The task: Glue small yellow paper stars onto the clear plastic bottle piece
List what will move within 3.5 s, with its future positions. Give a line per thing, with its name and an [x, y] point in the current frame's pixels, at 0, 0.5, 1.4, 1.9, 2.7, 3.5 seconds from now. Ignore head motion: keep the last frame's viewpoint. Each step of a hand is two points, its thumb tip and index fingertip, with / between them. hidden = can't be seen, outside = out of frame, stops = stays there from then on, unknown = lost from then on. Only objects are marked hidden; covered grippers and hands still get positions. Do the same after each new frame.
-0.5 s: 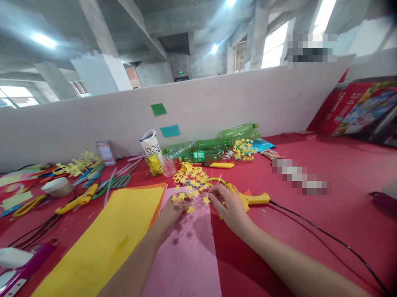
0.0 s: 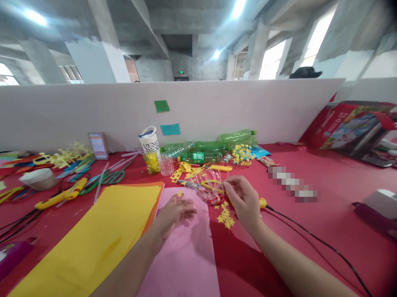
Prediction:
clear plastic bottle piece with yellow stars: [206, 186] [204, 172] [186, 184] [188, 185] [187, 184] [183, 183]
left hand: [195, 203]/[187, 193] [199, 206]/[203, 205] [196, 203]/[197, 199] [196, 203]/[197, 201] [196, 202]/[197, 198] [194, 198]/[195, 196]
right hand: [227, 184]/[226, 185] [232, 171]/[230, 172] [207, 201]/[204, 200] [213, 198]/[210, 193] [211, 200]/[206, 194] [209, 201]/[207, 203]

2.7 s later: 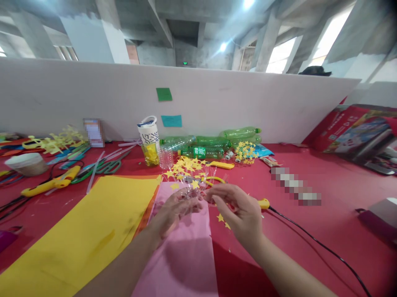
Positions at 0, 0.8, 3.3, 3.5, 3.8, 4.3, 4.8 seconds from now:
right hand: [216, 198]/[211, 192] [213, 200]/[212, 202] [205, 207]/[197, 204] [210, 209]/[203, 204] [226, 197]/[222, 196] [218, 195]/[215, 191] [218, 194]/[215, 190]

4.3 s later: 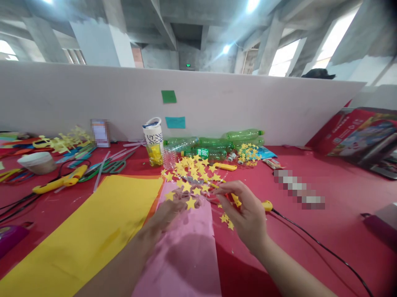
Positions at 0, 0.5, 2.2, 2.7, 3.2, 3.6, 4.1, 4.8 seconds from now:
clear plastic bottle piece with yellow stars: [191, 180] [192, 178] [193, 180] [188, 178] [193, 179] [188, 185] stops
left hand: [192, 199]/[196, 192] [195, 198]/[198, 191] [194, 200]/[196, 195] [189, 194]/[192, 191] [193, 199]/[188, 198] [178, 206]/[181, 196] [166, 182]/[170, 171] [226, 255]/[231, 262]
right hand: [222, 196]/[219, 192] [222, 195]/[219, 191] [220, 196]/[216, 193] [228, 193]/[226, 193] [215, 185]/[214, 186] [215, 187]/[213, 191] [234, 189]/[230, 189] [233, 226]/[233, 228]

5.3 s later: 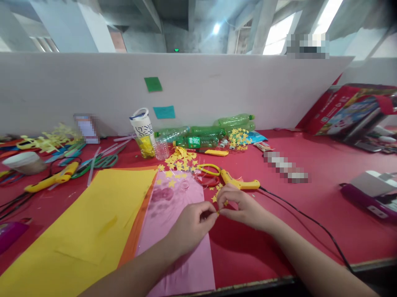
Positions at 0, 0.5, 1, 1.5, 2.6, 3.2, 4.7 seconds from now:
yellow hot glue gun: [236, 183] [233, 184] [241, 178] [233, 202] [234, 202] [233, 202] [228, 178]
small yellow paper star: [219, 212] [217, 215] [187, 182] [194, 188] [194, 190] [194, 190] [190, 195]
left hand: [216, 215]/[218, 221] [210, 220]/[214, 228] [183, 185]/[184, 194] [190, 191]/[192, 198] [190, 192]/[192, 200] [189, 192]/[192, 199] [186, 196]/[184, 204]
right hand: [220, 210]/[223, 212] [245, 188]/[236, 177] [238, 184]/[236, 182] [224, 213]/[228, 214] [224, 211]/[228, 213] [224, 210]/[230, 213] [193, 193]/[188, 194]

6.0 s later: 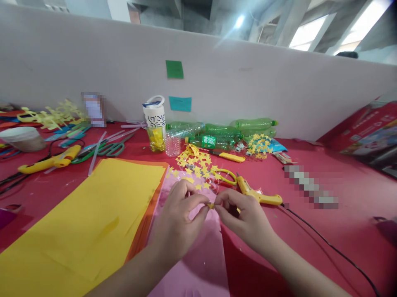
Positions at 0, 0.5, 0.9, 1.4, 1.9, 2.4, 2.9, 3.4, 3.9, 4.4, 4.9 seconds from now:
small yellow paper star: [211, 205] [211, 206] [210, 204] [208, 203] [208, 200] [198, 194] [198, 194] [198, 194] [198, 194] [198, 194] hidden
left hand: [203, 204]/[211, 204] [204, 206]/[211, 206] [205, 205]/[210, 205] [204, 204]/[208, 206] [205, 201]/[206, 203] [198, 197]/[196, 196] [191, 201]/[189, 203] [186, 201]/[192, 196] [203, 223]/[214, 224] [205, 222]/[216, 223] [222, 208]/[230, 207]
right hand: [218, 209]/[216, 212] [218, 205]/[216, 209] [220, 206]/[213, 206] [218, 209]/[209, 206] [220, 210]/[211, 204] [243, 194]/[235, 190] [249, 186]/[242, 183] [246, 193]/[240, 195] [239, 212]/[241, 213] [242, 208]/[239, 210] [243, 206]/[239, 209]

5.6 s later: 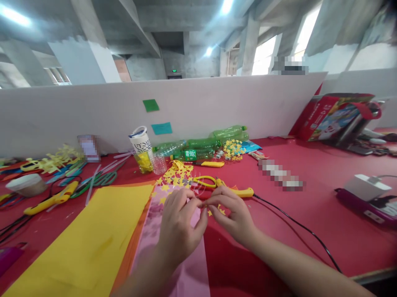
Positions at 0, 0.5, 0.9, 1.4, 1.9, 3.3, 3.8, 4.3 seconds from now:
yellow hot glue gun: [233, 190] [233, 190] [233, 190] [233, 190] [230, 188] [224, 204] stops
small yellow paper star: [203, 205] [206, 208] [204, 203] [205, 202] [188, 188] stops
left hand: [201, 209]/[204, 207] [202, 213]/[205, 214] [201, 210]/[204, 211] [199, 207]/[203, 209] [183, 194]/[186, 195] [183, 192]/[187, 191] stops
right hand: [212, 204]/[204, 207] [210, 207]/[204, 207] [212, 206]/[210, 211] [217, 196]/[211, 196] [244, 191]/[234, 187] [214, 210]/[221, 215] stops

